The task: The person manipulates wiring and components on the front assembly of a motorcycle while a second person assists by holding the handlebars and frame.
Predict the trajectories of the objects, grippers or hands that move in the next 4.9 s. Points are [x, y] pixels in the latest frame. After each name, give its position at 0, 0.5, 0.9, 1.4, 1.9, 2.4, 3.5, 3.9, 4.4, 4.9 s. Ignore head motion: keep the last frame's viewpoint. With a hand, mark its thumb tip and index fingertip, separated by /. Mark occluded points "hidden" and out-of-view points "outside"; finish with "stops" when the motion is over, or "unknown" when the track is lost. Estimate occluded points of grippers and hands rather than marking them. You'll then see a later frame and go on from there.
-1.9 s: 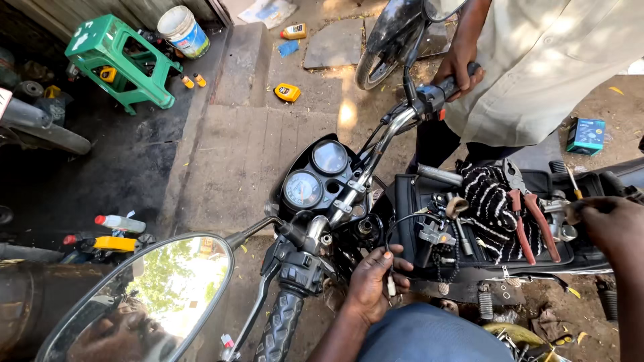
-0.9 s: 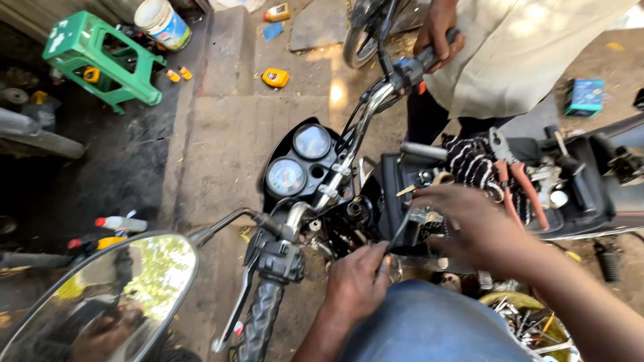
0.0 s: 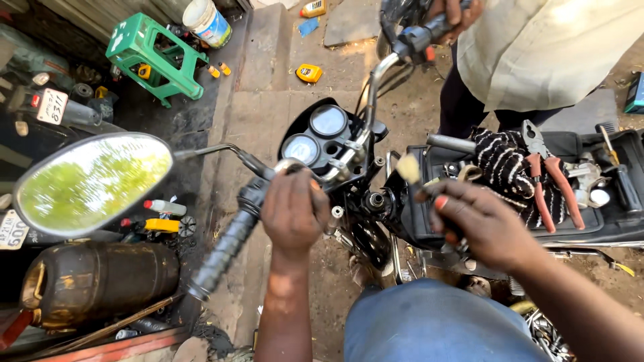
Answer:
motorcycle handlebar assembly with gauges and mirrors: [348, 159] [350, 152] [344, 146] [325, 165] [325, 174] [320, 174] [338, 173] [333, 176] stops
black ignition switch with cable and white connector: [439, 208] [421, 244] [376, 235] [370, 222] [354, 212] hidden hidden hidden hidden hidden
left hand: [310, 179]/[308, 169] [300, 141]/[297, 138] [342, 191]/[337, 179] [355, 199]/[351, 193] [353, 205]/[347, 198] [353, 192]/[349, 182] [357, 191]/[352, 174] [356, 180]/[350, 165] [349, 179]/[341, 167] [354, 172]/[345, 161]
right hand: [440, 201]/[418, 195] [395, 227]/[389, 229] [376, 214]/[362, 214] [370, 212]/[364, 217] [363, 202]/[357, 208] [356, 173]/[363, 175] [354, 169]/[358, 166] [344, 181]/[352, 178] [356, 173]/[348, 179] [345, 175]/[348, 174]

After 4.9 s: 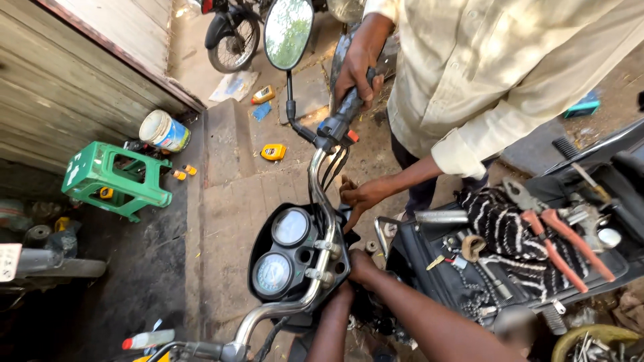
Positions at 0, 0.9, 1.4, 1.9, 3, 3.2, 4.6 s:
motorcycle handlebar assembly with gauges and mirrors: [323, 260] [315, 253] [298, 242] [298, 249] [319, 243] [314, 244] [321, 250]
left hand: [345, 255]/[334, 245] [352, 265]/[341, 257] [337, 255]/[326, 250] [336, 259]/[323, 256] [360, 234]/[345, 236] [355, 238]/[341, 236] [361, 236]/[355, 242]
right hand: [336, 268]/[340, 264] [349, 262]/[352, 258] [363, 263]/[360, 261] stops

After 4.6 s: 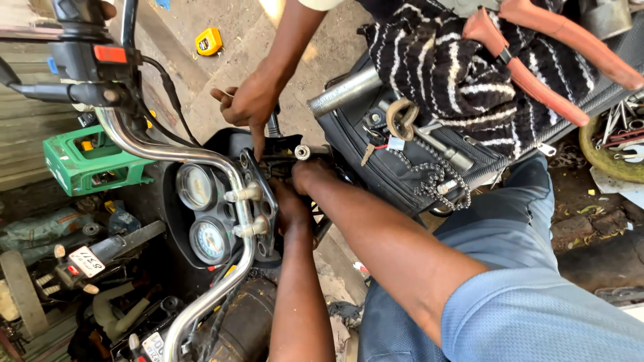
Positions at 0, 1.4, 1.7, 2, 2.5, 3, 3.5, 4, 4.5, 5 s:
motorcycle handlebar assembly with gauges and mirrors: [245, 212] [262, 222] [263, 226] [262, 227] [261, 224] [270, 220] stops
left hand: [276, 177]/[283, 178] [293, 195]/[287, 187] [293, 196]/[285, 189] [294, 196]/[285, 191] [292, 192]/[284, 193] [307, 197]/[298, 198] [308, 197]/[301, 197] stops

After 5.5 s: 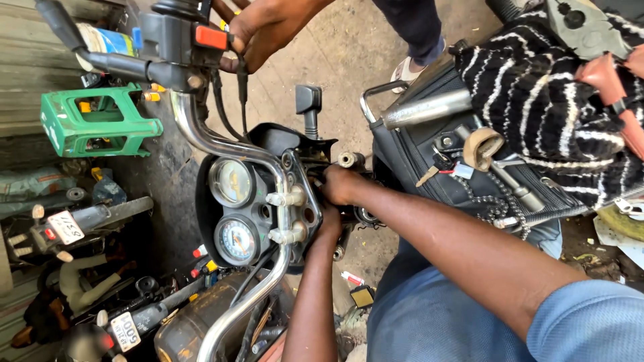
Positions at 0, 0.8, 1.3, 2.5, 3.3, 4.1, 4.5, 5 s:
motorcycle handlebar assembly with gauges and mirrors: [285, 217] [289, 218] [299, 211] [337, 182] [274, 227] [277, 268] [273, 244] [283, 233]
black ignition switch with cable and white connector: hidden hidden hidden hidden [332, 256] [343, 199] [341, 201] [339, 204]
left hand: [329, 200]/[318, 195] [333, 200]/[316, 194] [349, 200]/[332, 189] [383, 226]/[380, 224] [322, 267]/[329, 268] [216, 334]/[208, 346] [238, 324]/[211, 326] [233, 321]/[226, 313]
right hand: [323, 188]/[331, 184] [328, 198]/[337, 193] [329, 192]/[337, 189] [325, 197]/[325, 194] [337, 286]/[321, 242] [336, 192]/[360, 182] [317, 203]/[345, 171] [336, 194]/[338, 187]

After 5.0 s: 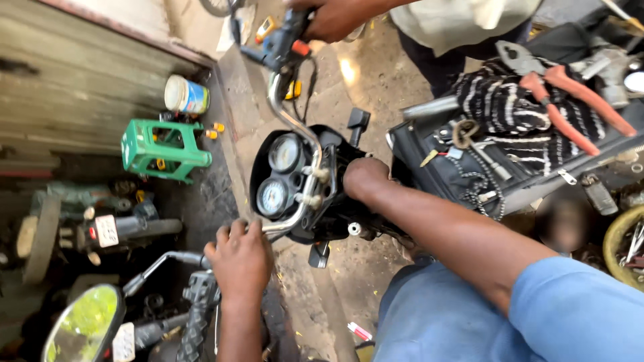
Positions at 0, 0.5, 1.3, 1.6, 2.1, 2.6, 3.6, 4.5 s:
motorcycle handlebar assembly with gauges and mirrors: [312, 186] [302, 201] [297, 201] [296, 204] [298, 201] [309, 196] [297, 209] [284, 213]
left hand: [259, 236]/[256, 227] [267, 242]/[252, 236] [267, 240]/[251, 240] [268, 241]/[251, 241] [267, 239]/[250, 240] [273, 234]/[254, 233] [270, 241]/[252, 240] [254, 250]/[242, 241]
right hand: [355, 182]/[357, 180] [347, 187]/[372, 173] [336, 195]/[353, 200] [331, 199]/[355, 197] [334, 207]/[352, 192] [340, 200]/[351, 208] [344, 214]/[343, 198] [346, 210]/[340, 201]

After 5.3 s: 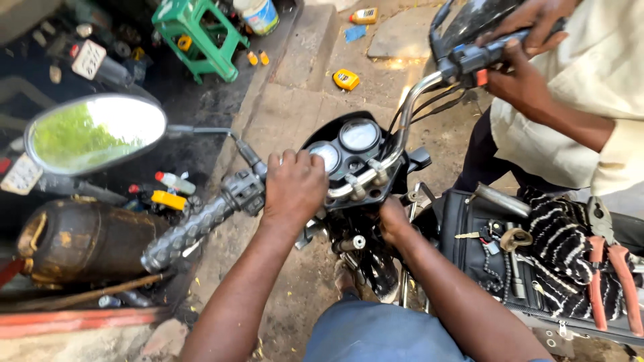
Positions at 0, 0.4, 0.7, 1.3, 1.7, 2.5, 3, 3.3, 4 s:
motorcycle handlebar assembly with gauges and mirrors: [365, 177] [365, 177] [364, 178] [357, 175] [363, 172] [396, 156] [412, 141] [394, 132] [404, 165]
black ignition switch with cable and white connector: hidden hidden hidden [353, 169] [348, 174] [380, 173] [401, 161] [401, 162] [392, 176]
left hand: [317, 173]/[312, 167] [320, 177]/[311, 165] [316, 179]/[310, 167] [313, 179]/[308, 167] [332, 187]/[318, 174] [355, 122]/[346, 120] [367, 115]/[364, 111] [345, 112]/[341, 115] [356, 159]/[350, 154]
right hand: [371, 193]/[365, 193] [372, 197]/[365, 196] [375, 199]/[369, 197] [369, 197]/[363, 194] [386, 189]/[366, 186] [387, 171]/[387, 163] [414, 157]/[412, 159] [415, 157]/[412, 164] [394, 169]/[386, 171]

